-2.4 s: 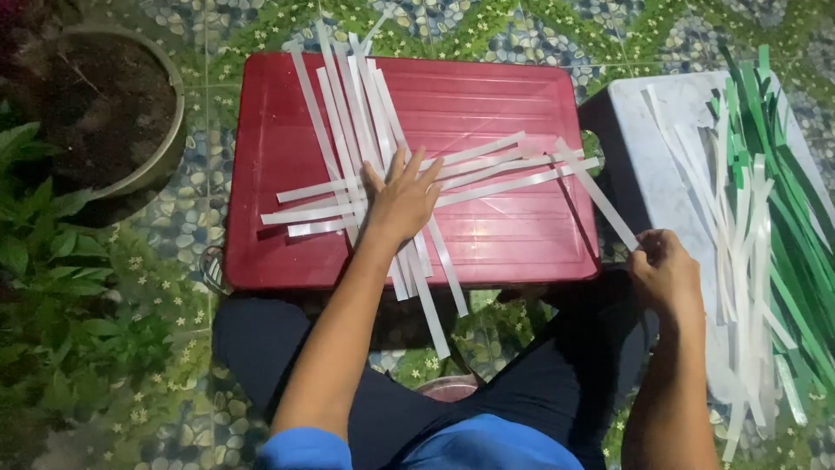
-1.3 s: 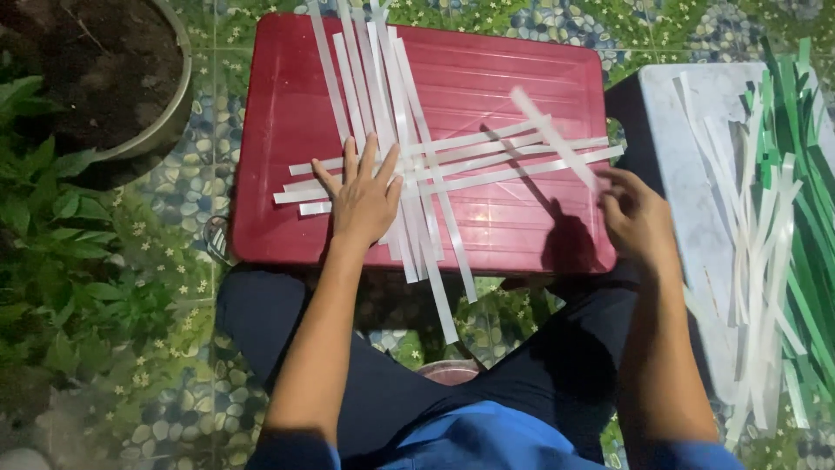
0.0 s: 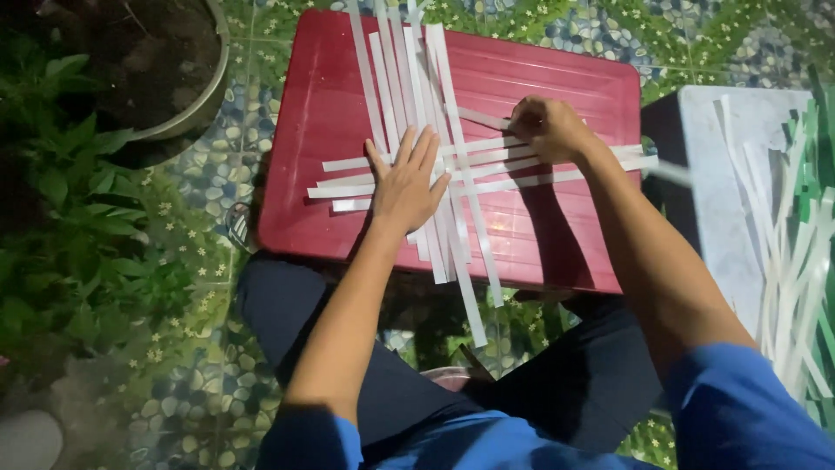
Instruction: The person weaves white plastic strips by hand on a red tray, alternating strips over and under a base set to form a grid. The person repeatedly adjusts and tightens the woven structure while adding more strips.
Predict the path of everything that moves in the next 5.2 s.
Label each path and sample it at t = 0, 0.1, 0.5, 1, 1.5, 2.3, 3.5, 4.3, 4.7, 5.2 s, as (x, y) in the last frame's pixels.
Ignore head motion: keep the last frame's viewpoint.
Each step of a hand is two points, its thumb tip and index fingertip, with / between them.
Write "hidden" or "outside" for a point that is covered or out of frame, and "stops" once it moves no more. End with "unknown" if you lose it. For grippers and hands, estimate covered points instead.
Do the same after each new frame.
long white plastic strip: (561, 138) (561, 125) (559, 126) (568, 115) (583, 103) (553, 120) (599, 111) (595, 111) (550, 133) (549, 127)
left hand: (449, 175)/(437, 137) (449, 175)/(437, 138) (450, 176)/(437, 138) (448, 175)/(453, 148) (450, 174)/(454, 136) (449, 176)/(442, 134) (448, 172)/(447, 135) (448, 174)/(441, 136) (449, 173)/(428, 129) (448, 174)/(428, 130)
right hand: (517, 136)/(512, 124) (519, 126)/(510, 116) (525, 117)/(507, 105) (497, 131)/(489, 122) (500, 122)/(493, 116) (485, 129)/(476, 119) (518, 111)/(503, 111) (488, 119)/(483, 116) (463, 131)/(461, 125) (472, 125)/(465, 125)

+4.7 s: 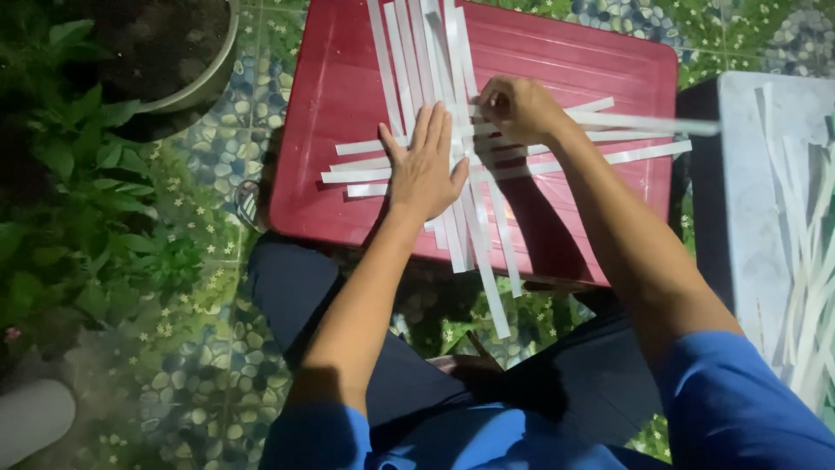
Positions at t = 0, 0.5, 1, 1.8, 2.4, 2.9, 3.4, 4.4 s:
long white plastic strip: (584, 119) (585, 113) (580, 118) (589, 100) (544, 100) stops
left hand: (468, 158)/(449, 110) (468, 159)/(448, 111) (462, 155)/(442, 112) (462, 153)/(452, 105) (451, 168)/(442, 138) (436, 179)/(440, 168) (438, 184)/(439, 170) (454, 157)/(443, 149)
right hand: (485, 113)/(483, 106) (496, 106)/(488, 106) (481, 103)/(474, 104) (470, 96)/(475, 102) (434, 62)/(414, 9) (417, 51)/(408, 2) (444, 22)/(436, 13) (440, 108)/(414, 82)

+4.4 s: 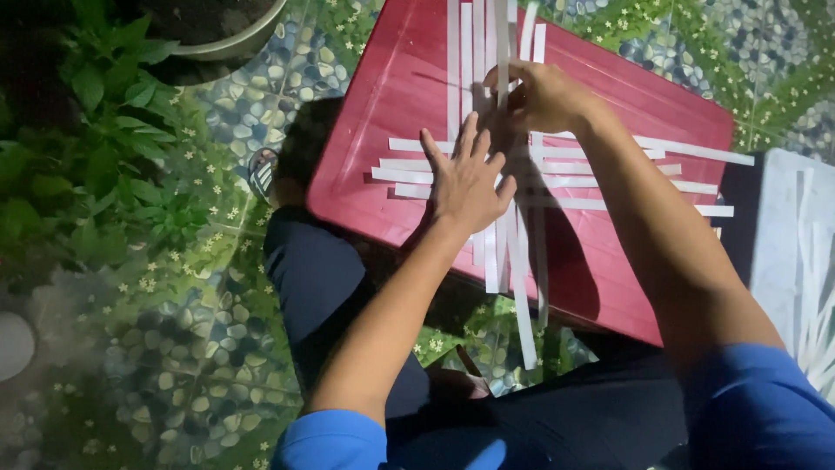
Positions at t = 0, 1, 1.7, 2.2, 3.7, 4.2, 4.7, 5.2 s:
long white plastic strip: (635, 141) (632, 128) (635, 128) (622, 128) (631, 136) stops
left hand: (512, 176)/(499, 165) (515, 172)/(515, 133) (517, 171)/(514, 137) (516, 172)/(517, 130) (474, 188)/(477, 169) (481, 189)/(512, 128) (510, 176)/(499, 162) (510, 179)/(497, 167)
right hand: (509, 123)/(488, 91) (511, 128)/(519, 111) (518, 121)/(517, 114) (601, 138)/(595, 122) (476, 22)/(475, 13) (497, 11)/(495, 29) (487, 70)/(487, 66) (485, 113)/(485, 85)

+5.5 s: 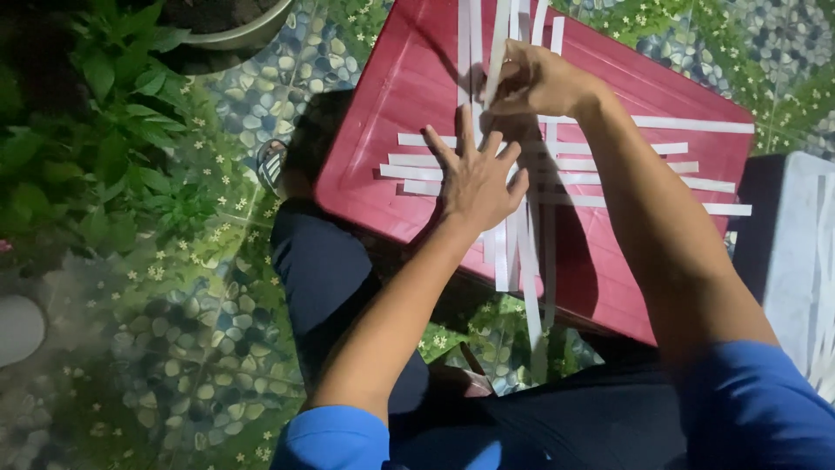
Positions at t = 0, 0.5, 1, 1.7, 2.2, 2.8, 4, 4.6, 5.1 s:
long white plastic strip: (635, 121) (631, 122) (625, 119) (612, 99) (608, 98) (609, 98) (558, 79) stops
left hand: (524, 171)/(516, 151) (522, 172)/(509, 159) (520, 175)/(504, 167) (523, 171)/(510, 159) (521, 178)/(505, 171) (521, 166)/(506, 128) (523, 164)/(493, 124) (516, 178)/(502, 145) (516, 176)/(497, 157)
right hand: (491, 112)/(488, 85) (492, 114)/(487, 98) (499, 110)/(484, 91) (499, 111)/(501, 65) (524, 110)/(501, 84) (497, 116)/(499, 78) (439, 14)/outside (470, 73)/(465, 68) (476, 90)/(460, 75)

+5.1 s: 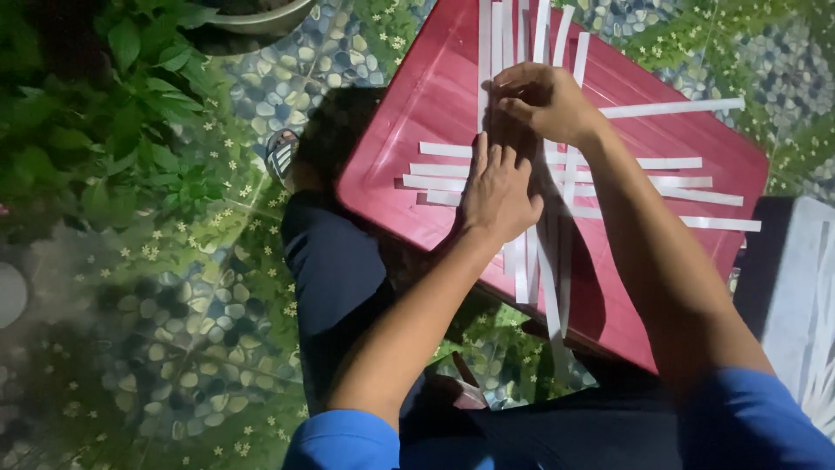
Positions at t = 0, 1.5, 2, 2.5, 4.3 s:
long white plastic strip: (620, 111) (637, 100) (634, 116) (628, 115) (649, 108)
left hand: (540, 193)/(522, 171) (540, 177)/(529, 127) (540, 179)/(529, 129) (540, 178)/(528, 129) (524, 181)/(515, 150)
right hand: (512, 103)/(497, 86) (734, 98)/(716, 110) (766, 99)/(743, 104) (739, 105)/(736, 107) (478, 14)/(465, 9)

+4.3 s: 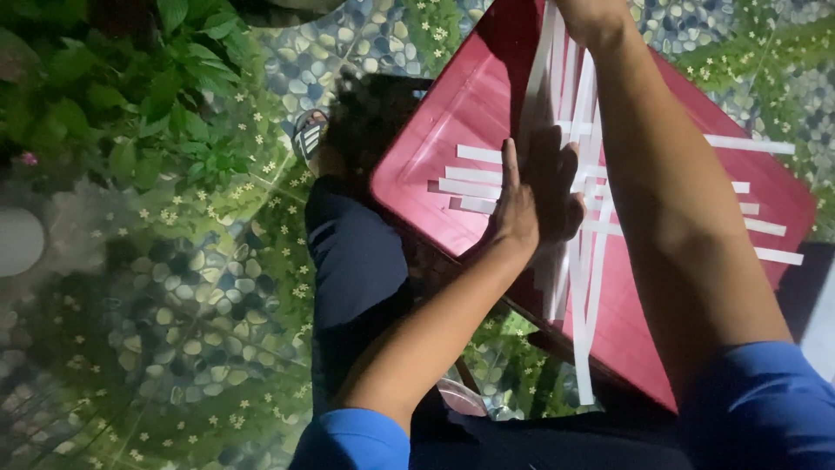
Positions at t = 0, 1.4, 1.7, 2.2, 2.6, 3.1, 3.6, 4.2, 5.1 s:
long white plastic strip: (707, 141) (664, 116) (664, 121) (667, 135) (635, 101) (637, 96) (645, 141) (645, 173) (662, 189)
left hand: (561, 199)/(555, 166) (569, 221)/(556, 200) (564, 220)/(554, 204) (561, 218)/(555, 204) (582, 204)/(570, 165) (580, 196)/(573, 141) (579, 199)/(572, 136) (583, 199)/(558, 140) (591, 205)/(559, 142)
right hand: (537, 20)/(524, 13) (541, 134)/(528, 121) (552, 129)/(530, 112) (556, 127)/(529, 106) (605, 115)/(599, 71) (672, 112)/(670, 69) (650, 140)/(636, 135) (628, 171)/(622, 163) (616, 169)/(611, 167)

